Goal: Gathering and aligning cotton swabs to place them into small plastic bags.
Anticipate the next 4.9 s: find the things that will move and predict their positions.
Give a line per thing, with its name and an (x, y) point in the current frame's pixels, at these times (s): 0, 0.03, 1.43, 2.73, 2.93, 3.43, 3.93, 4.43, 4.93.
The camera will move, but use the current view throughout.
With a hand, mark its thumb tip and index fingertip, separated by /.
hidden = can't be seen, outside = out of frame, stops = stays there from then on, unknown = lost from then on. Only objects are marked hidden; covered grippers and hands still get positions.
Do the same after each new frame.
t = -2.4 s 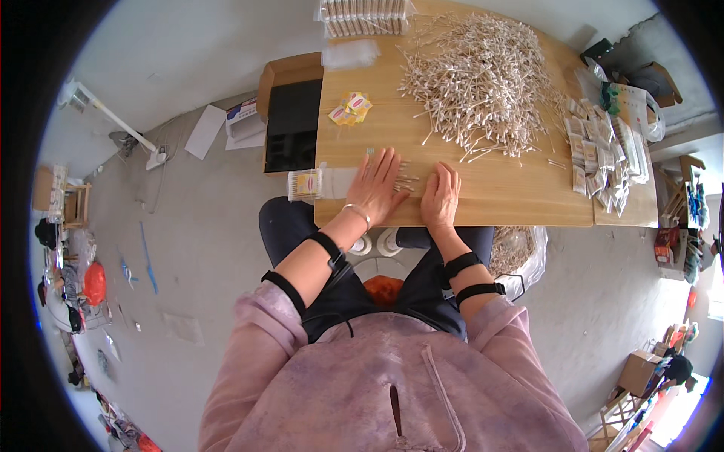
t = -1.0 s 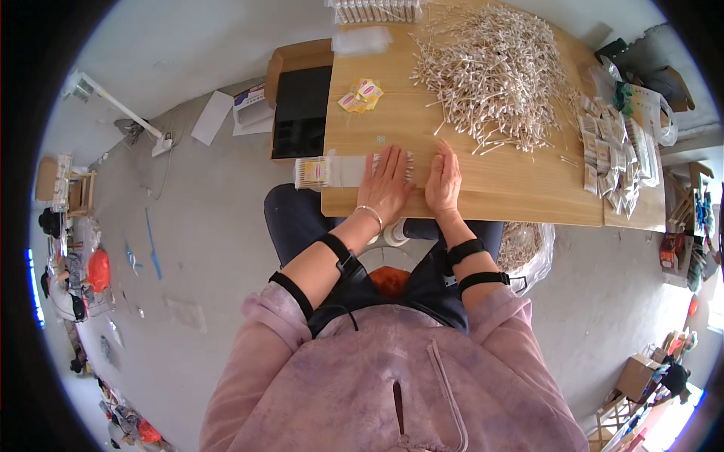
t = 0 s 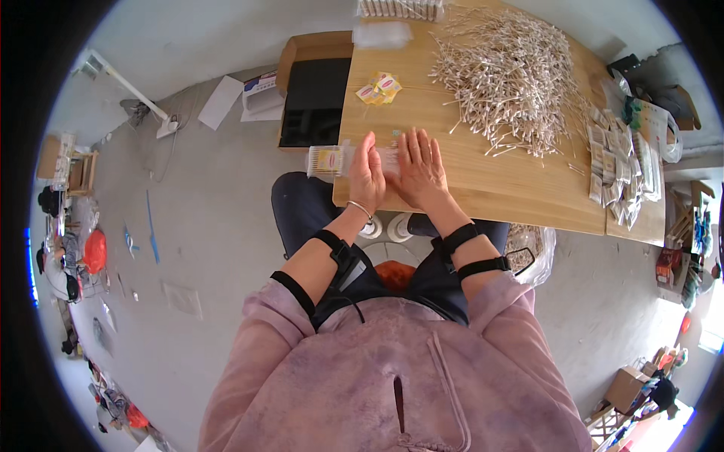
bunch of cotton swabs: (396, 160) (395, 161) (408, 168) (407, 167) (399, 167) (390, 166) (393, 166) (390, 172) (398, 166)
left hand: (374, 151)/(372, 134) (374, 151)/(372, 134) (413, 175)/(400, 143) (394, 159)/(390, 138) (370, 145)/(372, 129) (358, 149)/(366, 130) (366, 148)/(373, 131) (369, 151)/(372, 132) (394, 163)/(381, 136)
right hand: (385, 179)/(403, 141) (385, 180)/(403, 141) (428, 149)/(427, 144) (427, 155)/(429, 143) (430, 149)/(431, 135) (400, 163)/(412, 137) (395, 171)/(404, 143) (382, 188)/(401, 153) (411, 158)/(422, 132)

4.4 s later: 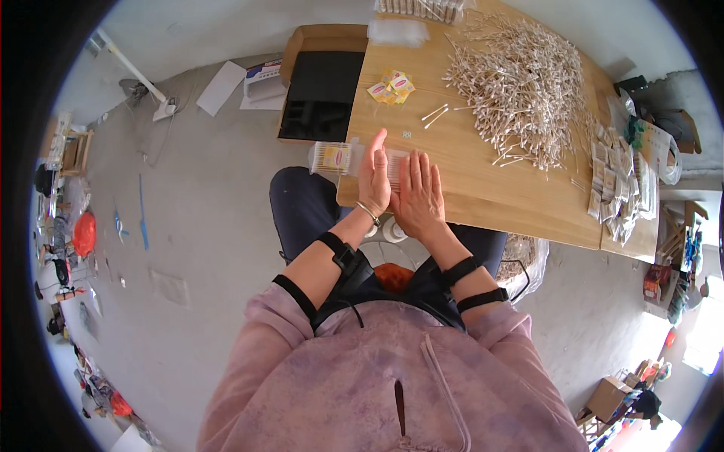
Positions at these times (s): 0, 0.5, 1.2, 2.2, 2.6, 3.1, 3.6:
bunch of cotton swabs: (398, 172) (407, 166) (410, 167) (410, 150) (413, 161) (409, 165) (401, 166)
left hand: (380, 149)/(382, 130) (403, 163)/(391, 134) (420, 197)/(414, 152) (428, 172)/(413, 130) (420, 175)/(409, 137) (388, 140)/(390, 125) (377, 141)/(382, 122)
right hand: (388, 187)/(409, 153) (421, 159)/(433, 133) (441, 164)/(449, 144) (440, 163)/(447, 145) (449, 161)/(453, 145) (431, 149)/(432, 132) (391, 181)/(408, 148)

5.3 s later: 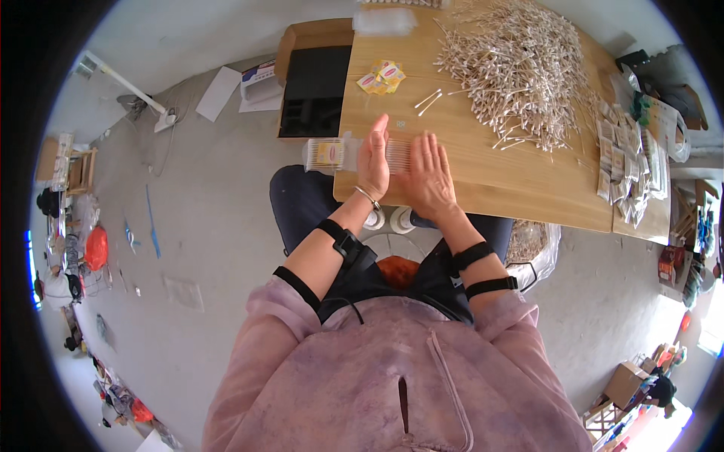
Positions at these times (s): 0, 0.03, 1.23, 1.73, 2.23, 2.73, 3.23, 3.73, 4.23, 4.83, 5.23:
left hand: (371, 132)/(382, 117) (371, 132)/(382, 116) (420, 171)/(404, 131) (371, 138)/(376, 122) (367, 140)/(373, 121) (367, 128)/(369, 110) (369, 121)/(372, 106) (381, 131)/(385, 114) (378, 127)/(384, 112) (375, 135)/(381, 118) (371, 134)/(379, 117)
right hand: (403, 166)/(419, 135) (399, 173)/(416, 139) (449, 165)/(458, 142) (383, 168)/(399, 131) (386, 168)/(402, 127) (424, 136)/(438, 118) (403, 142)/(403, 122) (420, 136)/(419, 121) (431, 137)/(429, 122) (422, 139)/(422, 123) (393, 173)/(413, 136)

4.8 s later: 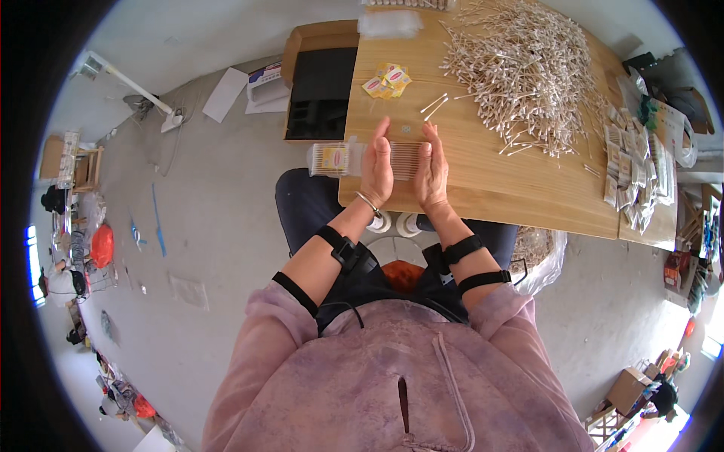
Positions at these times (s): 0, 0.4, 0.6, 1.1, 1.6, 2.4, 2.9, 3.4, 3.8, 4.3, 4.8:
left hand: (379, 138)/(386, 120) (376, 138)/(384, 119) (382, 137)/(389, 118) (405, 200)/(401, 175) (412, 204)/(402, 170) (418, 195)/(399, 161) (421, 189)/(402, 156) (422, 183)/(401, 153) (421, 178)/(401, 150) (421, 175)/(401, 145) (407, 153)/(396, 141)
right hand: (427, 142)/(428, 126) (398, 176)/(418, 139) (392, 182)/(415, 142) (399, 182)/(415, 140) (400, 182)/(415, 140) (398, 183)/(414, 140) (403, 180)/(414, 140) (401, 180)/(414, 139) (398, 179)/(413, 140) (396, 181)/(413, 140) (387, 192)/(415, 140)

